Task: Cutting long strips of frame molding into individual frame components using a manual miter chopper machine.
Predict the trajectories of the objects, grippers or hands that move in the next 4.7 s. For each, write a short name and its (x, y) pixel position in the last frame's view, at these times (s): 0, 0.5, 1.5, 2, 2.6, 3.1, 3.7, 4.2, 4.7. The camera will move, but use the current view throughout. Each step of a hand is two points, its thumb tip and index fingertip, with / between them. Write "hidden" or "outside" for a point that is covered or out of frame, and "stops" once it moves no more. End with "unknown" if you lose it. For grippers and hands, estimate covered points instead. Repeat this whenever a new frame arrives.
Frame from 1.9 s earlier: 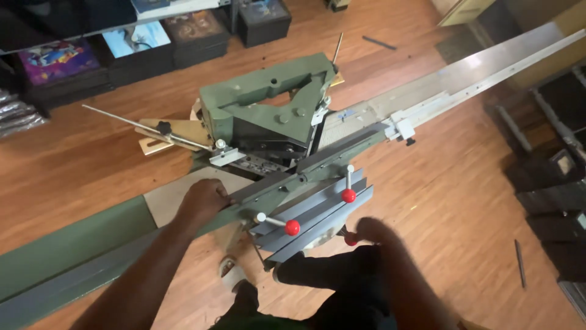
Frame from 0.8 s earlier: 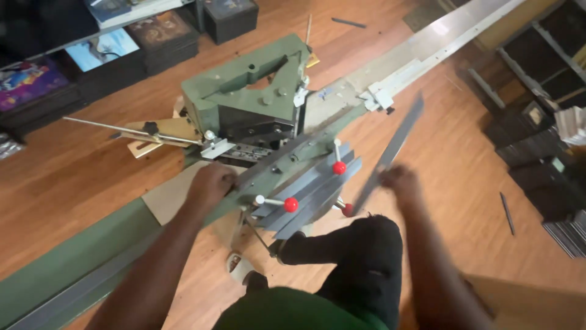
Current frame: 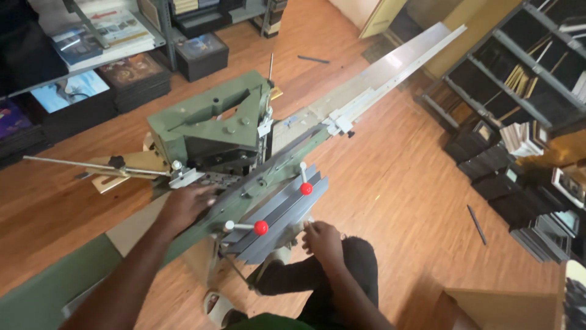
long dark gray molding strip: (209, 202) (201, 217) (210, 221) (208, 221) (207, 220) (210, 218) (210, 211) stops
feed lever with red ball knob: (314, 226) (318, 234) (320, 227) (313, 239) (323, 213) (325, 214) (320, 222) (329, 194) (328, 205)
green triangular chopper blade head: (215, 122) (215, 122) (209, 143) (206, 139) (213, 145) (218, 139) (209, 133) (223, 142) (221, 137)
left hand: (210, 202)/(213, 192) (172, 238)/(171, 236) (162, 257)/(156, 254) (163, 254)/(158, 252) (165, 252)/(158, 250) (167, 251)/(159, 250) (166, 248)/(159, 247) (166, 248)/(158, 247) (169, 244)/(162, 242)
right hand: (306, 223)/(304, 234) (323, 239)/(324, 242) (314, 222)/(316, 221) (308, 236)/(311, 235) (309, 210)/(314, 202) (312, 214)/(317, 207) (312, 219)/(316, 219) (321, 194)/(319, 192) (316, 208)/(317, 204)

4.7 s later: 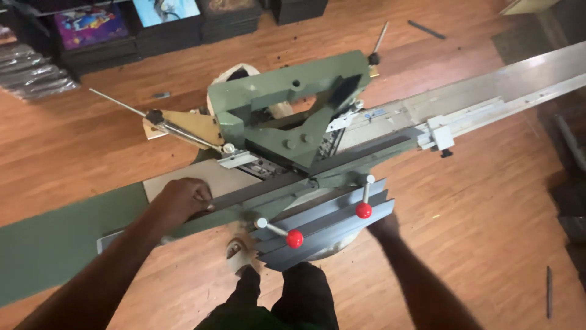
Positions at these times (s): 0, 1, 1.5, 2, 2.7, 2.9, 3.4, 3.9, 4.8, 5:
long dark gray molding strip: (259, 190) (199, 203) (224, 190) (254, 194) (290, 192) (313, 185) (348, 197) (317, 174) (307, 192) (307, 195)
short gray mitered molding piece: (364, 148) (354, 149) (403, 145) (320, 245) (333, 277) stops
feed lever with red ball knob: (380, 222) (350, 253) (350, 253) (352, 262) (354, 275) (357, 275) (360, 272) (357, 268) (350, 275) (354, 274)
green triangular chopper blade head: (293, 114) (279, 118) (279, 118) (279, 118) (279, 118) (279, 118) (279, 118) (279, 118) (279, 118) (264, 133)
left hand: (213, 208)/(207, 204) (207, 205)/(203, 198) (228, 188)/(226, 185) (236, 190)/(235, 191) (240, 207)/(248, 205) (262, 201)/(270, 197) (370, 166)/(354, 158) (356, 159)/(377, 158) (355, 169)/(393, 159) (379, 166)/(392, 160)
right hand: (363, 217)/(365, 213) (367, 147)/(362, 141) (422, 165)/(422, 162) (325, 240)/(329, 238) (353, 278)/(350, 275) (354, 280)/(351, 279) (350, 281)/(364, 269) (354, 268)/(354, 267) (345, 270)/(344, 269) (349, 265)/(350, 269)

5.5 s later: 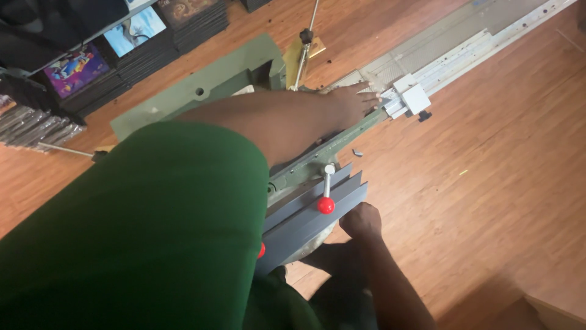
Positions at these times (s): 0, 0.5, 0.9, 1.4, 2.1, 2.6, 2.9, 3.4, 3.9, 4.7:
long dark gray molding strip: (288, 161) (290, 160) (284, 165) (288, 163) (286, 166) (293, 164) (344, 137) (320, 131) (360, 117) (411, 204)
feed lever with red ball knob: (359, 217) (346, 233) (363, 202) (349, 232) (365, 191) (367, 187) (364, 196) (354, 189) (368, 184) hidden
green triangular chopper blade head: (206, 104) (201, 95) (201, 106) (198, 102) (213, 98) (201, 114) (208, 116) (158, 153) stops
left hand: (358, 118)/(375, 107) (361, 117)/(376, 105) (356, 119)/(371, 109) (358, 123)/(372, 110) (359, 124)/(374, 110) (359, 117)/(370, 105) (364, 121)/(373, 107) (331, 127)/(329, 118) (387, 114)/(384, 112) (417, 228)/(402, 212)
right hand: (347, 211)/(347, 211) (338, 225)/(340, 226) (341, 197)/(344, 192) (339, 223)/(344, 226) (342, 193)/(346, 189) (343, 190)/(345, 186) (340, 193)/(342, 190) (339, 192)/(344, 189) (359, 195)/(360, 183) (452, 236)/(452, 205)

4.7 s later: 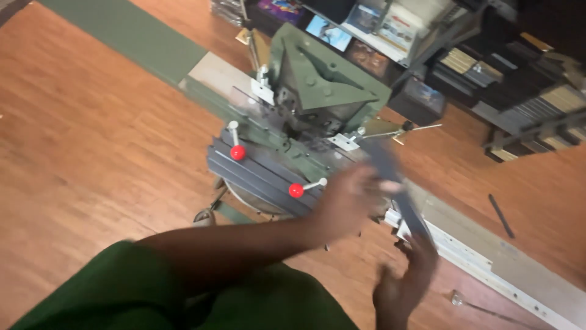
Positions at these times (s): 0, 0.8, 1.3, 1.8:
bundle of gray mitered molding pieces: (264, 179) (235, 161) (215, 151) (233, 237)
left hand: (390, 196)/(393, 184) (213, 163)/(206, 162) (211, 144)/(228, 156) (238, 237)/(244, 242)
right hand: (381, 252)/(401, 239) (216, 167)/(226, 140) (211, 154)/(226, 127) (223, 234)/(260, 224)

